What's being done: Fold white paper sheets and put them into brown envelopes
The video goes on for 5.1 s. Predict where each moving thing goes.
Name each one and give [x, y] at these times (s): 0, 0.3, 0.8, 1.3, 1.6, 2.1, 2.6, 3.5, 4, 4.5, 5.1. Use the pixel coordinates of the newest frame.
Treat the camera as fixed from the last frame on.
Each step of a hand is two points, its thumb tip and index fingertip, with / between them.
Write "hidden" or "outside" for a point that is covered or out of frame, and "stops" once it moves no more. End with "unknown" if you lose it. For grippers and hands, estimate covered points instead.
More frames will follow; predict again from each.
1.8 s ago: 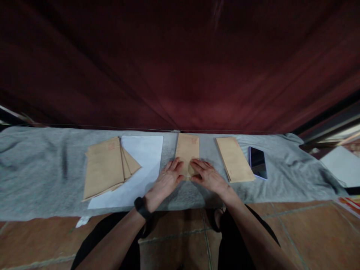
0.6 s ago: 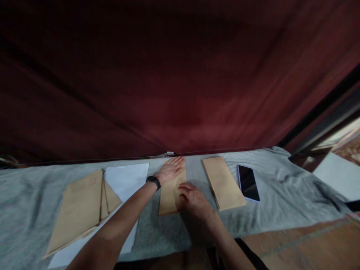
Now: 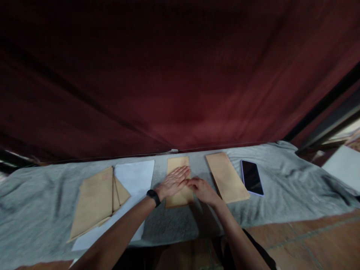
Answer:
left hand: [187, 182]/[191, 172] [188, 193]/[192, 179] [186, 217]/[192, 199] [179, 176]/[180, 165] [182, 175]/[184, 165] [186, 212]/[188, 193] [180, 206]/[187, 199] [172, 202]/[179, 197] [169, 203]/[175, 191] [171, 204]/[171, 187] [177, 198]/[171, 177]
right hand: [192, 186]/[185, 187] [195, 183]/[189, 185] [194, 183]/[188, 184] [192, 186]/[188, 184] [192, 187]/[188, 185] [192, 188]/[188, 185] [190, 195]/[187, 193] [177, 217]/[173, 206] [190, 217]/[185, 203] [189, 209]/[185, 203] [185, 204]/[184, 194]

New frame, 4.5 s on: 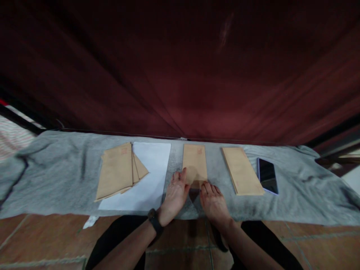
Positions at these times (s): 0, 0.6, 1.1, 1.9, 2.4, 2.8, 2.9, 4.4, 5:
brown paper envelope: [195, 165] [196, 162] [195, 164] [189, 167] [190, 167] [190, 167] [189, 168] [189, 167] [192, 174]
left hand: [186, 186]/[186, 170] [195, 181]/[188, 161] [185, 164]/[176, 155] [178, 168]/[177, 150] [196, 161]/[196, 151] [199, 165]/[200, 156] [200, 168]/[200, 158] [192, 192]/[198, 189] [193, 204]/[199, 203]
right hand: [203, 193]/[199, 187] [200, 188]/[200, 179] [203, 181]/[202, 182] [202, 185]/[199, 186] [200, 186]/[198, 187] [201, 186]/[198, 187] [201, 186]/[198, 188] [204, 171]/[203, 177] [209, 173]/[206, 176]

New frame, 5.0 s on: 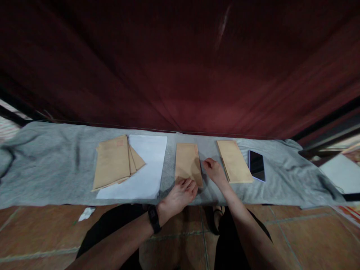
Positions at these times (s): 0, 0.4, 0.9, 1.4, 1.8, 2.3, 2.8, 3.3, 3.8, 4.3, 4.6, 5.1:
left hand: [189, 191]/[195, 190] [193, 189]/[197, 183] [197, 200]/[204, 191] [199, 207]/[203, 187] [199, 210]/[202, 187] [198, 207]/[203, 187] [199, 206]/[203, 187] [198, 208]/[204, 188] [198, 212]/[203, 190] [188, 215]/[199, 199] [181, 210]/[191, 197] [184, 200]/[190, 195]
right hand: [204, 164]/[202, 167] [195, 169]/[188, 163] [191, 168]/[187, 161] [189, 158]/[188, 148] [189, 173]/[185, 161] [190, 159]/[188, 148] [178, 170]/[174, 160] [180, 160]/[177, 152] [188, 177]/[184, 167] [195, 195]/[191, 180] [198, 206]/[196, 187] [184, 207]/[186, 189]

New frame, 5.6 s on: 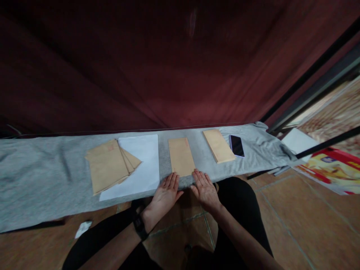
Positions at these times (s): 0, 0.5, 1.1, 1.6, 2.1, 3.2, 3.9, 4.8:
brown paper envelope: [181, 157] [182, 154] [180, 156] [179, 154] [179, 154] [179, 154] [180, 155] [186, 146]
left hand: [181, 191]/[179, 178] [183, 175]/[185, 166] [183, 180]/[185, 168] [184, 180]/[187, 169] [189, 183]/[187, 169] [192, 188]/[189, 171] [183, 176]/[186, 170] [183, 167]/[185, 161]
right hand: [192, 186]/[193, 173] [183, 182]/[183, 171] [187, 182]/[189, 171] [189, 182]/[189, 171] [185, 165]/[184, 157] [185, 158]/[186, 151] [194, 181]/[191, 173] [198, 153]/[200, 156]

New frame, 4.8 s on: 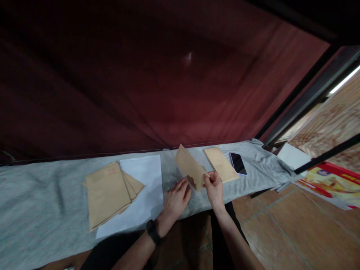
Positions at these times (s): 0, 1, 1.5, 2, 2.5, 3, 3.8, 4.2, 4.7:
brown paper envelope: [191, 167] [183, 177] stops
left hand: [189, 190]/[190, 183] [173, 184]/[174, 172] [177, 184]/[179, 175] [176, 179]/[179, 171] [183, 190]/[184, 179] [178, 208]/[185, 194] [177, 204]/[185, 196] [177, 201]/[183, 197] [179, 198]/[183, 193]
right hand: [204, 175]/[206, 178] [191, 182]/[187, 174] [180, 171]/[177, 163] [182, 189]/[177, 179] [187, 203]/[179, 195] [191, 204]/[184, 198] [193, 190]/[187, 182] [194, 203]/[188, 194] [194, 196]/[192, 198]

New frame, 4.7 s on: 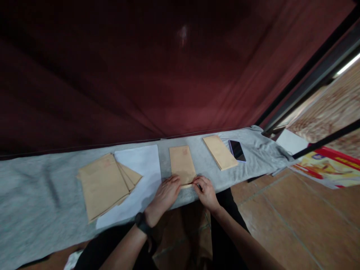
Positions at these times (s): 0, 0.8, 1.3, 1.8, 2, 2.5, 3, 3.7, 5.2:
left hand: [178, 187]/[182, 182] [177, 182]/[181, 183] [175, 185]/[180, 187] [192, 202]/[195, 186] [191, 203]/[190, 186] [184, 205]/[182, 188] [181, 204]/[182, 188] [187, 202]/[186, 184] [183, 204]/[181, 186]
right hand: [193, 185]/[192, 186] [178, 202]/[178, 188] [196, 194]/[192, 183] [197, 193]/[193, 184] [197, 193]/[193, 185] [190, 195]/[188, 185] [190, 197]/[188, 187] [197, 195]/[195, 186] [197, 194]/[196, 183]

